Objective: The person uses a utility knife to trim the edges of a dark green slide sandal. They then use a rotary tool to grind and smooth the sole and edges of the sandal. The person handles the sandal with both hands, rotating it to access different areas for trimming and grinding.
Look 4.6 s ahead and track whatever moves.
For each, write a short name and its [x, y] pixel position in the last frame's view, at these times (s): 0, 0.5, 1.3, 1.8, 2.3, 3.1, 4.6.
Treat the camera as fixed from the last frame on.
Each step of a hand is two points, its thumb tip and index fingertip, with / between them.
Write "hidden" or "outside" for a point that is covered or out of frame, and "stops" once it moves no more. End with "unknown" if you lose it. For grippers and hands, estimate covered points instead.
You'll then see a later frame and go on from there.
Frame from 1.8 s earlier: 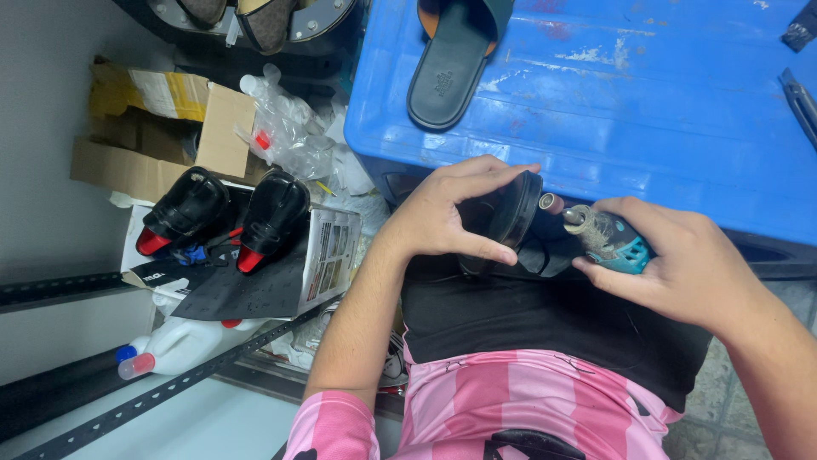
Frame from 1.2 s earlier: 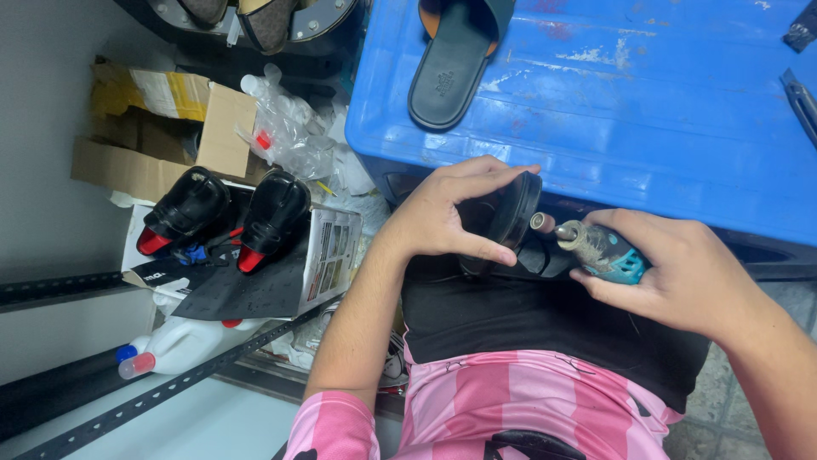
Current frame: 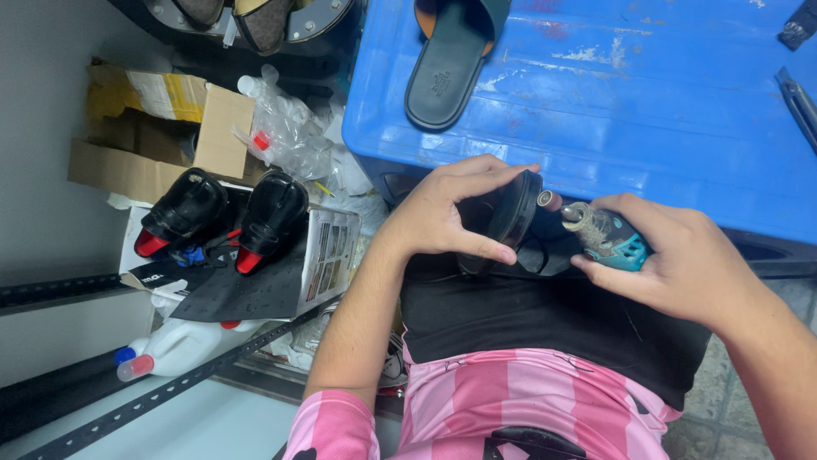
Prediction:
teal rotary tool: [609, 236] [611, 247] [620, 212] [619, 213] [614, 213] [633, 216] [598, 203]
left hand: [510, 264]/[534, 168] [509, 249]/[525, 153] [495, 178]/[518, 120] [518, 214]/[534, 138] [520, 212]/[532, 139] [508, 203]/[524, 137] [515, 198]/[532, 125]
right hand: [578, 267]/[590, 212] [583, 278]/[595, 221] [587, 237]/[610, 186] [592, 241]/[613, 186] [590, 244]/[606, 189] [604, 240]/[626, 187] [574, 230]/[590, 175]

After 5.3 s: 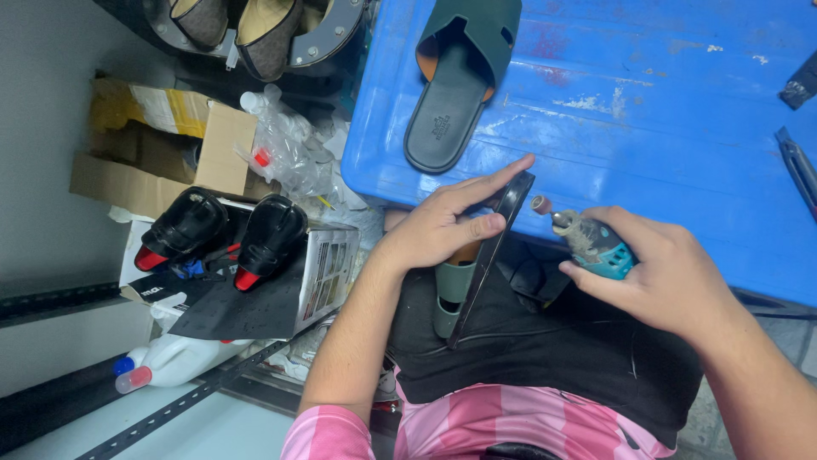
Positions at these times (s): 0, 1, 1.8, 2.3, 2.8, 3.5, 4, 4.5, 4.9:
dark green slide sandal: [483, 259] [488, 258] [489, 259] [487, 257] [487, 257] [488, 256] [487, 253] [510, 249] [522, 255]
teal rotary tool: [597, 245] [597, 245] [588, 256] [597, 241] [588, 250] [579, 258] [607, 244] [661, 271] [633, 231]
left hand: [507, 228]/[525, 163] [514, 236]/[535, 169] [513, 231]/[536, 168] [507, 221]/[534, 164] [507, 219]/[534, 162] [504, 219]/[533, 164] [502, 202]/[530, 157] [553, 169]/[582, 156] [558, 186]/[538, 215]
right hand: [570, 271]/[586, 218] [571, 273]/[589, 217] [567, 279]/[581, 227] [571, 268]/[590, 212] [564, 276]/[581, 221] [555, 281]/[571, 227] [578, 270]/[596, 215] [630, 290]/[627, 242] [620, 225]/[607, 193]

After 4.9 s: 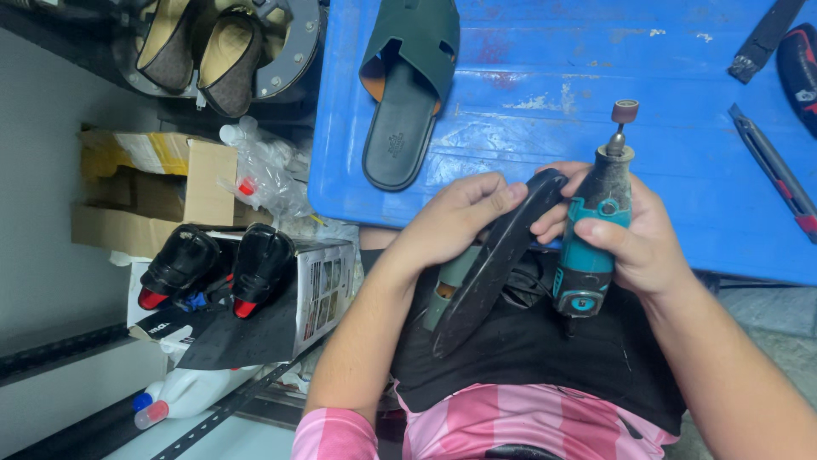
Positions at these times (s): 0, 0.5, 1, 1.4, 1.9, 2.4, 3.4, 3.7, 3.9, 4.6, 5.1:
dark green slide sandal: [493, 262] [493, 262] [543, 271] [545, 276] [543, 276] [546, 276] [540, 271] stops
teal rotary tool: [597, 227] [626, 221] [676, 271] [658, 269] [656, 272] [647, 279] [655, 267] [650, 268] [643, 276] [634, 283] [642, 276]
left hand: [519, 190]/[507, 219] [495, 226]/[493, 240] [548, 245]/[525, 256] [550, 252]/[538, 263] [548, 252]/[543, 262] [550, 253]/[538, 267] [547, 247]/[541, 256] [545, 246]/[542, 256] [547, 247]/[543, 257] [546, 248]/[537, 260] [548, 237]/[549, 252]
right hand: [582, 223]/[570, 191] [603, 221]/[600, 184] [638, 285]/[673, 243] [622, 283]/[655, 236] [620, 285]/[655, 237] [613, 293]/[647, 243] [622, 285]/[660, 232] [618, 285]/[655, 231] [614, 294]/[644, 241] [606, 298]/[633, 246] [608, 291]/[641, 237]

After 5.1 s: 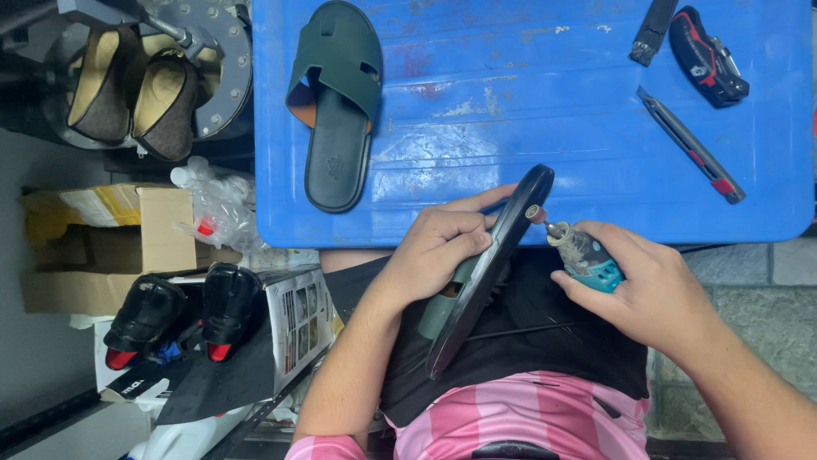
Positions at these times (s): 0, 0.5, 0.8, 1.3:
teal rotary tool: [588, 259] [574, 271] stops
left hand: [489, 239]/[495, 251] [491, 237]/[512, 236] stops
right hand: [560, 280]/[582, 222] [550, 292]/[566, 237] [547, 295]/[562, 241] [550, 291]/[565, 235]

